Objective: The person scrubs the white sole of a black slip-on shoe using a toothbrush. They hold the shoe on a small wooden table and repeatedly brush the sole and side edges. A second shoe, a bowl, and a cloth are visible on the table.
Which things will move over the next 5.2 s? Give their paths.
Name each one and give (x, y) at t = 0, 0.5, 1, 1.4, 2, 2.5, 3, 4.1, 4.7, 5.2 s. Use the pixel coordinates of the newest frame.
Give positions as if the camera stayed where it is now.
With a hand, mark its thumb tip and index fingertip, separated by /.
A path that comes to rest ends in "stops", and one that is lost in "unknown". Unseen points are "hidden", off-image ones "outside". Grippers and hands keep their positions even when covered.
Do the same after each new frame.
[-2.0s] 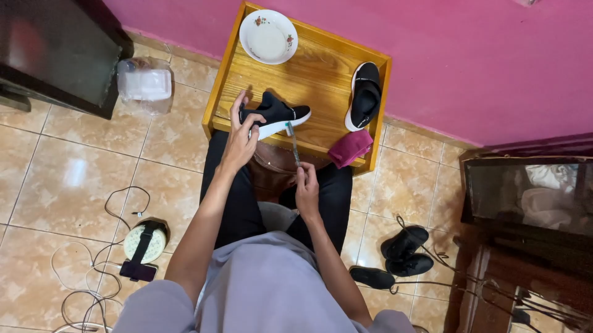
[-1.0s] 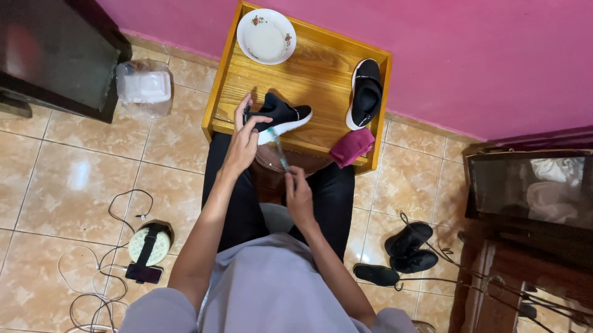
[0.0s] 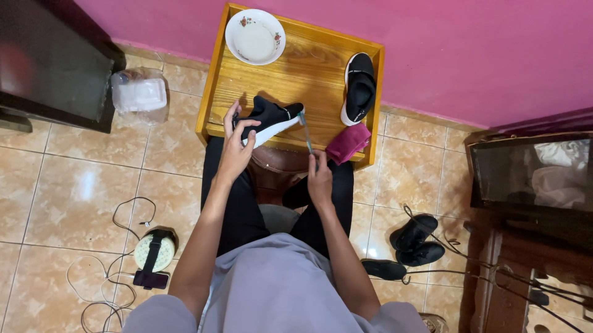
black slip-on shoe with white sole: (270, 119) (271, 119) (272, 118) (275, 117) (269, 121) (268, 126) (269, 116) (285, 119) stops
teal toothbrush: (307, 135) (313, 125) (309, 130) (274, 159) (295, 145) (295, 150) (292, 156) (292, 160) (299, 153) (307, 159)
left hand: (253, 130)/(260, 124) (252, 131)/(259, 124) (254, 129)/(261, 120) (254, 124)/(262, 111) (252, 125)/(246, 108) (257, 124)/(253, 123) (265, 108)/(261, 106) (279, 107)/(274, 109) (274, 107)/(269, 108) (274, 108)/(269, 108)
right hand: (311, 157)/(311, 153) (318, 143)/(314, 140) (313, 150)/(310, 147) (284, 182)/(282, 177) (301, 166)/(299, 161) (305, 171)/(301, 166) (297, 181)/(295, 173) (302, 183)/(301, 177) (310, 176)/(309, 170) (315, 178)/(314, 172)

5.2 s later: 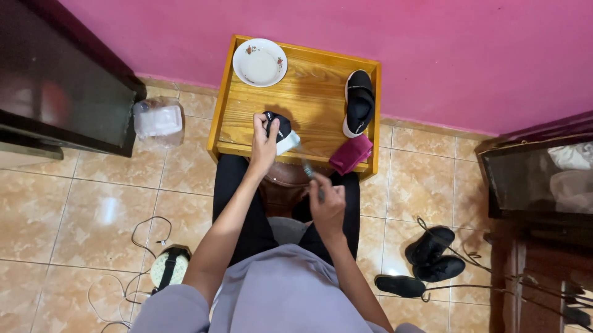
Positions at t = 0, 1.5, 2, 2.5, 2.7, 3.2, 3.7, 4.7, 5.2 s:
black slip-on shoe with white sole: (281, 132) (257, 144) (256, 142) (271, 136) (271, 136) (265, 137) (261, 139) (273, 135) (269, 136)
teal toothbrush: (306, 166) (295, 146) (294, 145) (284, 170) (293, 164) (281, 166) (282, 167) (290, 163) (284, 160)
left hand: (274, 121)/(270, 122) (237, 134)/(237, 135) (239, 131)/(240, 132) (260, 126)/(260, 129) (264, 126)/(264, 129) (250, 125)/(253, 128) (245, 129)/(248, 132) (264, 125)/(265, 127) (257, 126)/(260, 129)
right hand: (314, 183)/(313, 178) (300, 158)/(298, 157) (299, 159)/(297, 157) (296, 189)/(292, 185) (303, 184)/(299, 179) (292, 182)/(286, 181) (295, 186)/(287, 172) (301, 185)/(293, 169) (300, 181)/(293, 167)

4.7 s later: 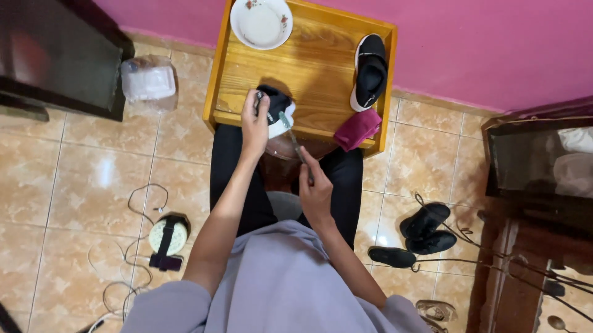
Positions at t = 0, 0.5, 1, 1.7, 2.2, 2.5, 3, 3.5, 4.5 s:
black slip-on shoe with white sole: (276, 109) (272, 111) (268, 115) (256, 117) (260, 114) (273, 111) (273, 114) (275, 113) (284, 111)
teal toothbrush: (295, 142) (289, 138) (285, 137) (302, 115) (290, 129) (294, 136) (297, 133) (294, 141) (304, 140)
left hand: (266, 97)/(268, 99) (259, 98)/(262, 102) (248, 101)/(250, 106) (235, 103)/(239, 111) (247, 98)/(249, 108) (263, 91)/(260, 90) (265, 93)/(265, 105) (270, 90)/(269, 99) (279, 88)/(280, 98)
right hand: (306, 166)/(299, 149) (305, 161)/(297, 146) (298, 162)/(291, 146) (312, 134)/(305, 121) (307, 146)/(297, 133) (308, 163)/(303, 143) (311, 159)/(305, 142) (308, 168)/(302, 149) (316, 169)/(310, 149)

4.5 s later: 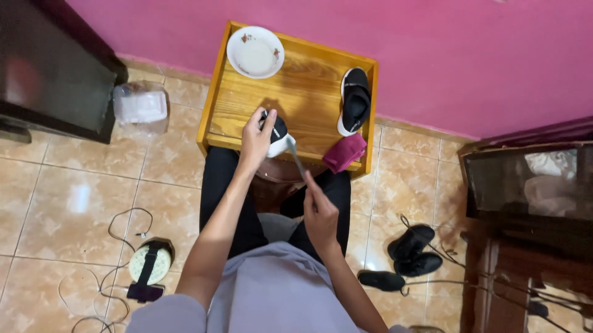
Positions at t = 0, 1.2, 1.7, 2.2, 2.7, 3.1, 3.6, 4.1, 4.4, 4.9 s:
black slip-on shoe with white sole: (278, 134) (281, 139) (266, 140) (249, 141) (250, 144) (251, 143) (270, 142) (274, 143) stops
teal toothbrush: (297, 161) (306, 164) (290, 161) (279, 155) (290, 151) (290, 152) (294, 166) (294, 170) (283, 172) (293, 170)
left hand: (274, 113)/(274, 122) (278, 117)/(273, 129) (264, 118)/(261, 128) (233, 121)/(234, 124) (234, 122)/(234, 132) (237, 121)/(237, 131) (268, 116)/(263, 131) (272, 115)/(268, 130) (272, 114)/(268, 130) (268, 112)/(267, 129)
right hand: (309, 189)/(304, 170) (318, 191)/(313, 173) (305, 185)/(298, 170) (290, 179)/(284, 168) (299, 169)/(294, 157) (299, 171)/(294, 159) (305, 193)/(300, 178) (304, 197)/(299, 180) (295, 198)/(288, 182) (304, 198)/(299, 181)

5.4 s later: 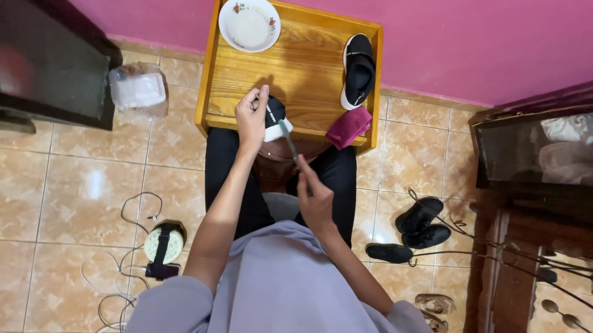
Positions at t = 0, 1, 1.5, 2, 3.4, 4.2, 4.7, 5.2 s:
black slip-on shoe with white sole: (275, 118) (275, 118) (274, 117) (265, 116) (256, 120) (257, 120) (274, 117) (280, 114)
teal toothbrush: (291, 145) (297, 144) (296, 143) (293, 137) (293, 133) (293, 128) (291, 142) (297, 140)
left hand: (266, 87)/(264, 108) (263, 87)/(265, 106) (260, 87)/(262, 106) (249, 87)/(254, 103) (238, 92)/(241, 106) (238, 92)/(241, 104) (263, 88)/(264, 106) (263, 83)/(264, 102)
right hand: (304, 173)/(298, 155) (308, 171)/(302, 154) (307, 171)/(301, 155) (307, 161)/(301, 147) (303, 151)/(298, 138) (303, 144)/(298, 132) (303, 168)/(300, 150) (308, 167)/(303, 149)

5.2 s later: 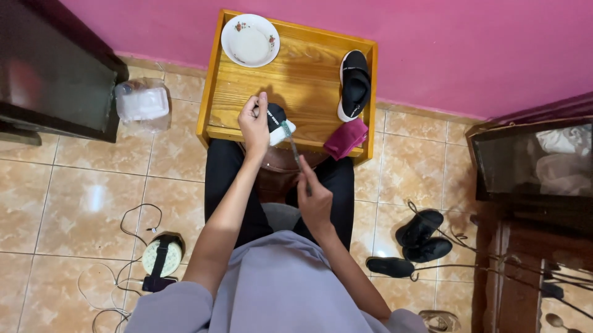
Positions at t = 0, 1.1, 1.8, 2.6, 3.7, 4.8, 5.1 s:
black slip-on shoe with white sole: (278, 124) (275, 129) (266, 129) (256, 128) (257, 134) (265, 134) (269, 136)
teal toothbrush: (294, 148) (298, 151) (291, 155) (278, 147) (293, 140) (289, 162) (293, 160)
left hand: (262, 95)/(263, 112) (265, 101)/(267, 110) (256, 100)/(255, 112) (237, 100)/(237, 109) (242, 109)/(241, 114) (255, 108)/(252, 116) (260, 108)/(256, 119)
right hand: (305, 174)/(299, 156) (311, 177)/(305, 161) (305, 180)/(301, 165) (290, 169)/(285, 154) (301, 155)/(296, 145) (301, 188)/(296, 171) (304, 185)/(299, 168)

